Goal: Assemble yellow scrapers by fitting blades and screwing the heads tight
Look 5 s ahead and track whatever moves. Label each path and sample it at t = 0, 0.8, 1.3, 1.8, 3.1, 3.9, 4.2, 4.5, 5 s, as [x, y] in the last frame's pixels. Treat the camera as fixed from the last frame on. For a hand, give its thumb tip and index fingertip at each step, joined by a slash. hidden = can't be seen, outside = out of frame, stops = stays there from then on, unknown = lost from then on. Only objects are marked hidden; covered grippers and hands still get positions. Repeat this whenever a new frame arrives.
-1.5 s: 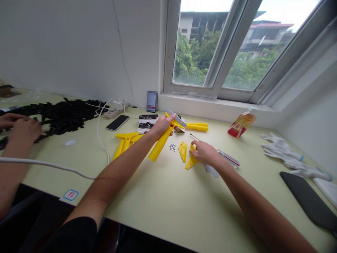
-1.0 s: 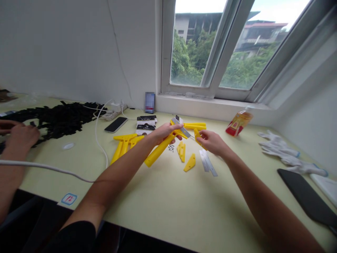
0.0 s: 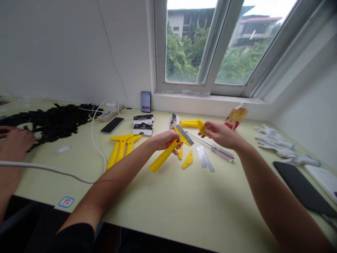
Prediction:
yellow scraper handle with blade: [168, 151] [172, 151] [175, 154] [175, 154] [173, 153] [159, 132] [158, 133] [159, 134] [160, 135]
yellow clamp plate: [202, 127] [199, 129] [190, 135] [188, 136] [190, 136] [168, 114] [167, 115] [169, 116] [171, 119]
left hand: [182, 141]/[184, 140] [189, 140]/[189, 138] [191, 142]/[191, 139] [191, 134]/[191, 138] [194, 134]/[191, 137] [170, 111]/[169, 115] [171, 112]/[169, 116] [173, 113]/[171, 118] [175, 117]/[174, 121]
right hand: [202, 131]/[201, 132] [199, 132]/[197, 125] [193, 133]/[192, 133] [191, 135]/[190, 134] [193, 133]/[191, 128] [175, 148]/[175, 151] [172, 148]/[173, 150] [172, 150]/[172, 152] [180, 143]/[178, 144]

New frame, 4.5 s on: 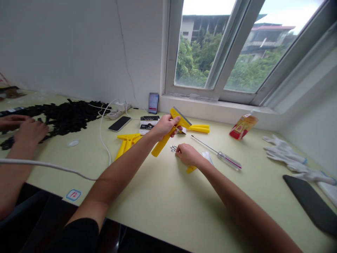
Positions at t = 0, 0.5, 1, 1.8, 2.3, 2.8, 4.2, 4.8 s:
yellow scraper handle with blade: [166, 136] [167, 137] [175, 147] [178, 148] [182, 143] [182, 136] [170, 128] [171, 129]
yellow clamp plate: [180, 119] [181, 122] [194, 137] [196, 138] [197, 138] [197, 130] [182, 119] [186, 121]
left hand: [182, 116]/[180, 121] [184, 120]/[183, 124] [200, 135]/[196, 139] [201, 138]/[199, 141] [197, 140]/[195, 131] [192, 136]/[196, 123] [187, 121]/[185, 118] [181, 126]/[184, 117]
right hand: [177, 152]/[177, 154] [188, 147]/[186, 148] [196, 132]/[192, 132] [194, 132]/[194, 124] [197, 133]/[198, 123] [203, 124]/[202, 121] [176, 153]/[176, 154] [178, 154]/[175, 153]

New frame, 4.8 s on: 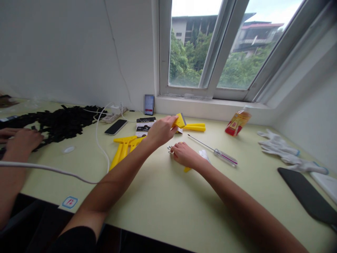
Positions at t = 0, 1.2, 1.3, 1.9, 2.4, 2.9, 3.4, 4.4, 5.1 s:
yellow scraper handle with blade: [166, 130] [165, 130] [165, 130] [167, 132] [171, 135] [171, 136] [171, 137] [171, 138] [174, 140]
yellow clamp plate: [180, 121] [179, 121] [179, 121] [182, 125] [185, 131] [185, 132] [185, 132] [185, 125] [185, 123]
left hand: [175, 126]/[178, 117] [174, 126]/[177, 118] [174, 126]/[178, 118] [177, 129]/[179, 121] [181, 135]/[182, 127] [181, 135]/[182, 128] [182, 136]/[183, 126] [189, 129]/[186, 130] [192, 128]/[185, 135]
right hand: [174, 154]/[172, 153] [179, 150]/[179, 152] [179, 149]/[180, 151] [188, 135]/[188, 136] [194, 135]/[192, 137] [196, 137]/[194, 139] [196, 139]/[193, 142] [198, 128]/[198, 130] [195, 128]/[197, 131]

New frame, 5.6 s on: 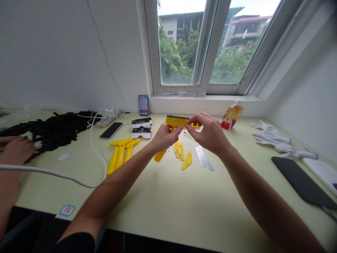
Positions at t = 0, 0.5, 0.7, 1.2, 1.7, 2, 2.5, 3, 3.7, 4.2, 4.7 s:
yellow clamp plate: [178, 122] [179, 122] [179, 122] [179, 122] [179, 122] [179, 121] [178, 121] [178, 123] [167, 119] stops
screwdriver with clear purple handle: hidden hidden hidden hidden hidden hidden hidden hidden [211, 146] [221, 130] [225, 119]
left hand: [185, 127]/[179, 134] [186, 127]/[180, 135] [186, 128]/[182, 133] [186, 128]/[183, 132] [187, 128]/[184, 129] [188, 127]/[184, 129] [187, 127]/[183, 128] [187, 127]/[183, 128] [174, 121]/[173, 122] [172, 120]/[170, 120] [173, 120]/[170, 122]
right hand: [188, 126]/[190, 126] [187, 126]/[188, 114] [187, 127]/[188, 115] [186, 126]/[188, 116] [187, 126]/[189, 115] [187, 125]/[189, 115] [187, 126]/[188, 115] [185, 126]/[187, 118] [211, 150]/[217, 148] [221, 129]/[225, 129] [238, 122]/[235, 112]

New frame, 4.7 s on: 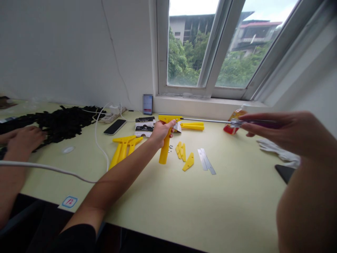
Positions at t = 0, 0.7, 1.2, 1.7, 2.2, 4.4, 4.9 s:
yellow scraper handle with blade: [166, 138] [166, 138] [161, 135] [157, 131] stops
yellow clamp plate: [170, 119] [170, 119] [166, 117] [159, 112] stops
screwdriver with clear purple handle: [232, 123] [227, 125] [211, 121] [205, 117] stops
left hand: [178, 121]/[175, 122] [179, 121]/[175, 124] [173, 118]/[171, 122] [166, 112]/[165, 117] stops
right hand: [245, 127]/[243, 116] [239, 130]/[235, 122] [234, 128]/[231, 119] [221, 126]/[224, 108] [223, 120]/[234, 101] [222, 115]/[229, 102] [223, 115]/[227, 108]

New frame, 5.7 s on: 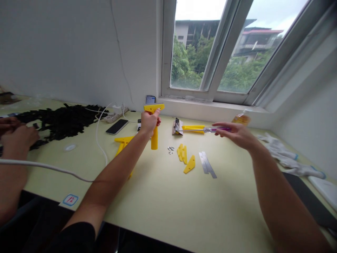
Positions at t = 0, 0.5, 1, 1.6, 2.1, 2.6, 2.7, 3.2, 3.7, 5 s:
yellow scraper handle with blade: [154, 126] [156, 128] [158, 129] [160, 130] [163, 128] [171, 132] [171, 132] [171, 133] [170, 133] [166, 130]
yellow clamp plate: [154, 108] [158, 109] [160, 111] [163, 111] [181, 118] [190, 123] [190, 123] [188, 124] [187, 126] [180, 123]
screwdriver with clear purple handle: [206, 130] [202, 142] stops
left hand: [163, 107]/[158, 111] [167, 109]/[162, 112] [170, 110]/[165, 114] [171, 114]/[167, 115] [174, 124]/[181, 120] [182, 131]/[185, 131] [183, 131]/[185, 131] [181, 131]/[184, 128] [179, 132]/[185, 129] [180, 128]/[184, 123]
right hand: [216, 131]/[212, 126] [212, 146]/[209, 143] [176, 151]/[173, 151] [173, 152]/[173, 154] [200, 126]/[200, 126] [192, 131]/[192, 132] [193, 131]/[193, 132] [192, 129]/[195, 122] [190, 132]/[191, 123] [182, 136]/[181, 137]

